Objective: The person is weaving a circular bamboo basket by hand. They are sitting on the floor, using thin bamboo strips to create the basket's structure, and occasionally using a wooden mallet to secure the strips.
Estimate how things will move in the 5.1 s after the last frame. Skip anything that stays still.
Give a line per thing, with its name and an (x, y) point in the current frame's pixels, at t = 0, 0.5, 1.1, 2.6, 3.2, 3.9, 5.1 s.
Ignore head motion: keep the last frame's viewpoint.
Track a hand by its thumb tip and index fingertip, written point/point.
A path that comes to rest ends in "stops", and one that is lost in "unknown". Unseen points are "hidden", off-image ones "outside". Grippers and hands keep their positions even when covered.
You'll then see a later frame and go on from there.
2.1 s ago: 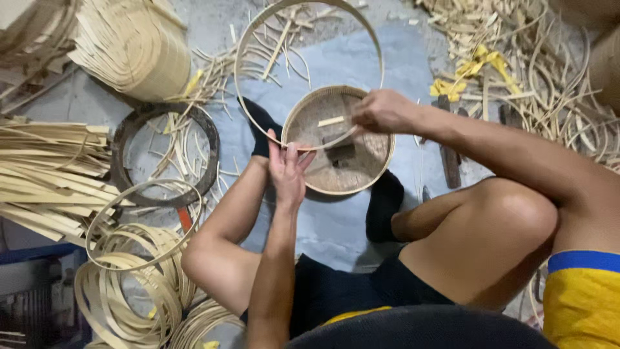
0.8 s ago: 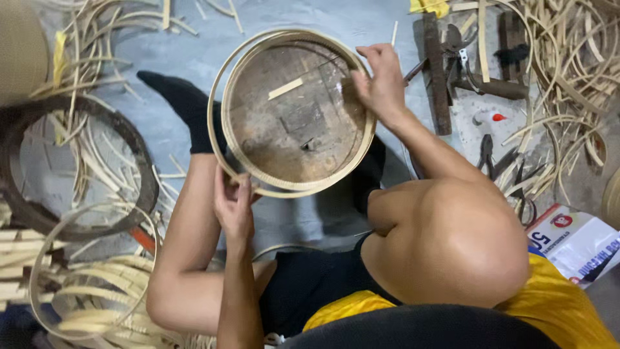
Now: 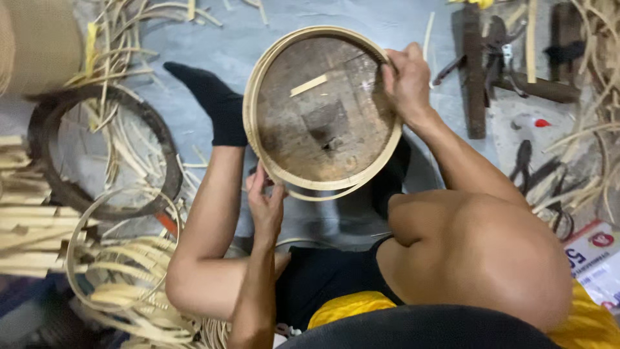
thin bamboo hoop: (322, 113) (331, 116) (333, 107) (324, 132) (320, 119) (319, 131) (311, 141)
round bamboo basket frame: (325, 109) (331, 116) (328, 110) (324, 133) (319, 121) (322, 127) (327, 127)
left hand: (279, 179)/(263, 158) (266, 160)/(266, 165) (295, 158)/(290, 149) (331, 189)/(322, 191) (329, 195)/(319, 193) (284, 217)/(282, 204) (224, 127)/(224, 120)
right hand: (386, 67)/(382, 53) (350, 131)/(348, 112) (329, 181)/(311, 168) (347, 188)/(359, 183) (370, 188)/(362, 179) (396, 177)/(386, 126) (393, 85)/(378, 54)

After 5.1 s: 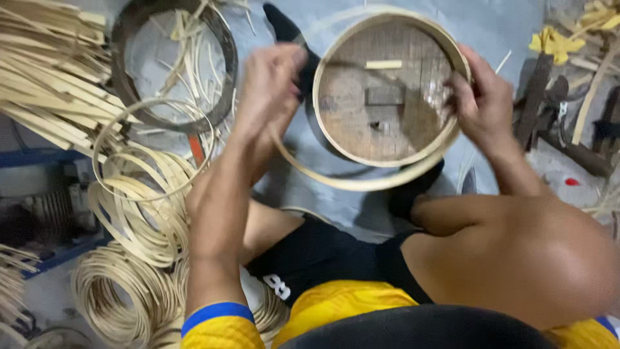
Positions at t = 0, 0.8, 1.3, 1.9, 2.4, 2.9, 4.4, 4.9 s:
thin bamboo hoop: (368, 100) (393, 128) (384, 87) (358, 78) (363, 91) (373, 105) (354, 92) (350, 95)
round bamboo basket frame: (390, 90) (395, 135) (383, 90) (365, 75) (370, 85) (375, 103) (355, 90) (351, 94)
left hand: (300, 56)/(297, 51) (334, 140)/(323, 117) (329, 139)/(316, 117) (295, 112)/(284, 82) (295, 130)/(291, 101) (303, 118)/(299, 121) (334, 158)/(334, 153) (341, 152)/(335, 148)
right hand: (459, 74)/(460, 40) (384, 55)/(392, 35) (395, 37)/(404, 19) (428, 68)/(439, 53) (432, 76)/(438, 65) (432, 99)/(440, 86) (370, 162)/(368, 154) (360, 156)/(373, 153)

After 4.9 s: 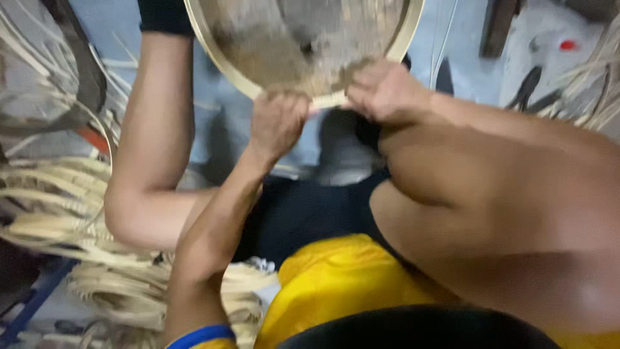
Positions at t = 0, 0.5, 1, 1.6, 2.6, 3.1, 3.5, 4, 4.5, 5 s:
thin bamboo hoop: (304, 12) (304, 25) (298, 6) (301, 7) outside outside (301, 5) outside outside outside
round bamboo basket frame: (304, 12) (304, 25) (298, 6) (301, 7) outside outside (301, 5) outside outside outside
dark wooden mallet bar: (501, 17) (501, 17) (501, 17) (501, 17) (501, 17) (501, 17) (501, 17) (501, 17) outside (481, 39)
left hand: (316, 109)/(305, 105) (304, 89)/(297, 87) (303, 96)/(297, 97) (304, 94)/(299, 94) (327, 118)/(315, 83) (316, 108)/(311, 98) (315, 109)/(308, 102) (317, 113)/(303, 110) (306, 109)/(302, 103) (305, 111)/(301, 107)
right hand: (344, 108)/(360, 99) (374, 99)/(374, 80) (417, 54)/(421, 50) (398, 66)/(400, 61) (343, 119)/(331, 87) (340, 109)/(324, 92) (336, 102)/(323, 90) (329, 114)/(333, 103) outside (486, 89)/(511, 53)

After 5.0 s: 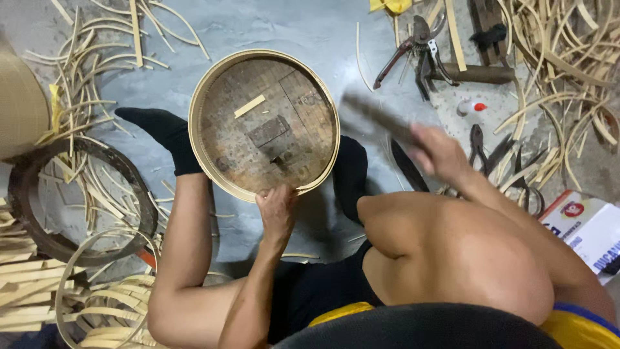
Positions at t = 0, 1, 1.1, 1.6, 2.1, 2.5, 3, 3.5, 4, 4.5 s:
thin bamboo hoop: (264, 126) (268, 130) (273, 132) (278, 112) (269, 101) (279, 110) (273, 119) (278, 115) (271, 115) (275, 128)
round bamboo basket frame: (264, 126) (268, 130) (273, 132) (278, 112) (269, 101) (279, 110) (273, 119) (278, 115) (271, 115) (275, 128)
dark wooden mallet bar: (389, 123) (266, 63) (237, 73) (202, 131) (218, 174) (286, 187) (329, 171) (392, 129) (360, 138) (360, 138)
left hand: (296, 194)/(293, 192) (244, 178)/(238, 165) (204, 158)/(201, 145) (227, 166)/(219, 155) (254, 178)/(241, 165) (250, 175)/(244, 163) (242, 175)/(239, 164) (302, 175)/(299, 170) (304, 174)/(299, 172) (304, 181)/(303, 174)
right hand: (411, 150)/(411, 126) (314, 101)/(297, 60) (292, 109)/(272, 75) (268, 143)/(237, 126) (273, 165)/(244, 159) (335, 168)/(305, 175) (369, 162)/(361, 162) (411, 147)/(412, 124) (319, 167)/(311, 161) (325, 170)/(320, 166)

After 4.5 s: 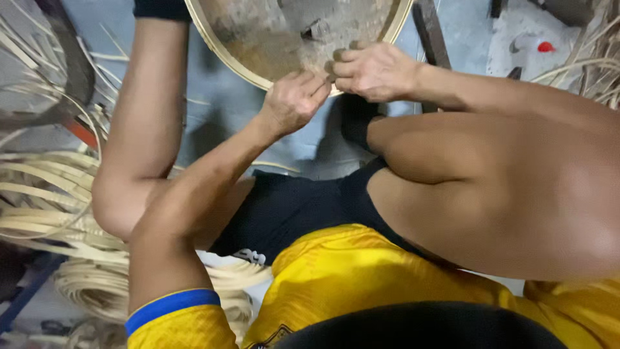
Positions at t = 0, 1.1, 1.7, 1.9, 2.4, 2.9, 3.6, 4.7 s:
thin bamboo hoop: (298, 8) (304, 0) outside outside outside outside outside (305, 12)
round bamboo basket frame: (298, 8) (304, 0) outside outside outside outside outside (305, 12)
dark wooden mallet bar: (432, 41) (432, 41) hidden hidden hidden (475, 56) (495, 2) (384, 99)
left hand: (324, 99)/(324, 89) (329, 117)/(324, 113) outside outside (271, 19)/(255, 5) (415, 61)/(413, 37) (382, 71)/(382, 55) (272, 82)/(261, 80)
right hand: (353, 91)/(348, 84) (356, 110)/(358, 94) (445, 15)/(441, 7) (453, 7)/(447, 1) (450, 19)/(449, 14) (457, 68)/(477, 46) (465, 41)/outside (402, 105)/(365, 104)

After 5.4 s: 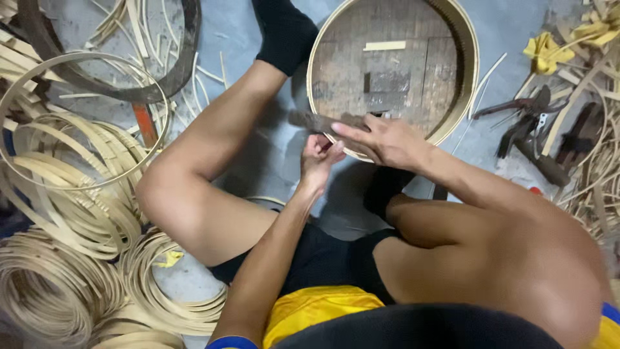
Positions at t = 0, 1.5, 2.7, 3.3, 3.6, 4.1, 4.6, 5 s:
thin bamboo hoop: (392, 76) (419, 86) stops
round bamboo basket frame: (392, 76) (419, 86) stops
dark wooden mallet bar: (344, 129) (454, 148) (459, 148) (466, 141) (466, 139) (473, 135) (463, 135) (473, 135)
left hand: (340, 144)/(331, 135) (296, 116)/(304, 122) (283, 81)/(292, 84) (317, 88)/(321, 76) (315, 87)/(314, 76) (307, 72)/(308, 60) (310, 76)/(311, 62) (311, 87)/(312, 77)
right hand: (359, 141)/(333, 124) (443, 160)/(469, 142) (467, 144)/(475, 132) (456, 148)/(461, 139) (457, 147)/(461, 138) (460, 142)/(465, 133) (454, 144)/(457, 135) (456, 146)/(457, 138)

